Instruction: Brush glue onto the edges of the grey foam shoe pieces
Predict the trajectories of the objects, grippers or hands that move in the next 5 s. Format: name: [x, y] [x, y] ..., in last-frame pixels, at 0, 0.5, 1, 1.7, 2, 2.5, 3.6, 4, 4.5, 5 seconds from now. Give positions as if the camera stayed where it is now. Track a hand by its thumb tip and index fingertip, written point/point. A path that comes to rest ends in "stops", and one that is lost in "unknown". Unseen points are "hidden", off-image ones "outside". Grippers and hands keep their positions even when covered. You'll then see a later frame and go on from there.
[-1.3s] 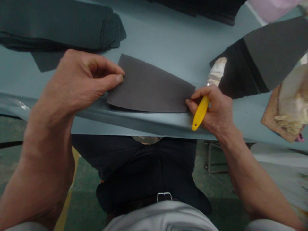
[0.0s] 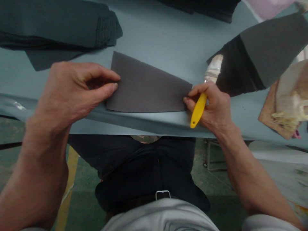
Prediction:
yellow-handled glue brush: [205, 92] [205, 92] [204, 92] [203, 95] [200, 98] [205, 95] [198, 98] [194, 99] [176, 105] [176, 104]
grey tapered foam piece: [145, 87] [145, 86] [146, 85] [148, 87] [150, 89] [151, 89] [152, 88] [148, 85] stops
left hand: [117, 86]/[120, 78] [117, 89]/[122, 82] [117, 91]/[122, 81] [115, 90]/[120, 81] [112, 91]/[116, 81] [119, 93]/[131, 86] [136, 101]/[134, 91] [133, 101]/[133, 85] [134, 101]/[137, 86] [135, 102]/[134, 73]
right hand: [185, 102]/[189, 98] [186, 101]/[189, 99] [186, 101]/[189, 99] [186, 101]/[186, 100] [186, 98]/[185, 100] [186, 96]/[187, 97] [181, 98]/[183, 100] [171, 101]/[181, 98] [173, 106]/[163, 108] [175, 105]/[166, 105]

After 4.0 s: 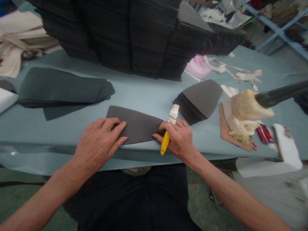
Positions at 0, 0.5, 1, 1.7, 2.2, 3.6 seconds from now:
yellow-handled glue brush: [169, 130] [157, 135] [158, 135] [156, 133] [154, 132] [150, 132]
left hand: [124, 136]/[124, 124] [124, 136]/[127, 124] [125, 136]/[124, 116] [123, 134]/[123, 114] [134, 134]/[136, 115] [143, 133]/[131, 109]
right hand: [153, 133]/[160, 130] [155, 136]/[147, 139] [157, 135]/[150, 136] [156, 134]/[149, 134] [153, 133]/[148, 132] [145, 132]/[142, 129]

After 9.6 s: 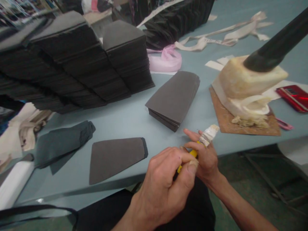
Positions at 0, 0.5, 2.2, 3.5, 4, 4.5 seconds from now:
yellow-handled glue brush: [197, 149] [197, 148] [179, 168] [42, 154] outside [65, 157]
dark tapered fabric piece: [60, 141] [60, 141] [29, 160] [8, 176] [5, 182] [48, 181]
left hand: [193, 164]/[197, 173] [198, 171]/[200, 182] [9, 170]/[31, 166] [42, 163]/[46, 157] [53, 168]/[58, 159] [67, 165]/[72, 159]
right hand: [184, 147]/[184, 148] [183, 146]/[184, 147] [156, 171]/[164, 171] [36, 160]/[33, 159] outside [69, 161]/[56, 166]

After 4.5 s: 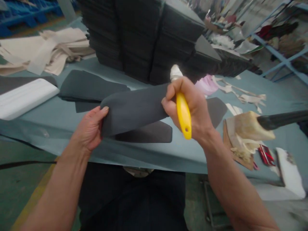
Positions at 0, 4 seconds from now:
yellow-handled glue brush: [180, 101] [184, 134]
dark tapered fabric piece: [135, 110] [155, 127]
right hand: [164, 105]/[169, 103] [172, 136]/[177, 137]

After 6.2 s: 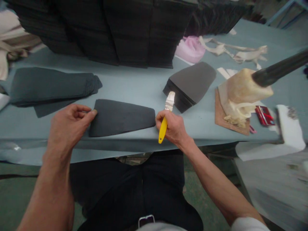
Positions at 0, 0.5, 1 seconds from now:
yellow-handled glue brush: [166, 117] [173, 136] [255, 135]
right hand: [160, 120]/[158, 121] [162, 134]/[161, 134] [254, 128]/[223, 112]

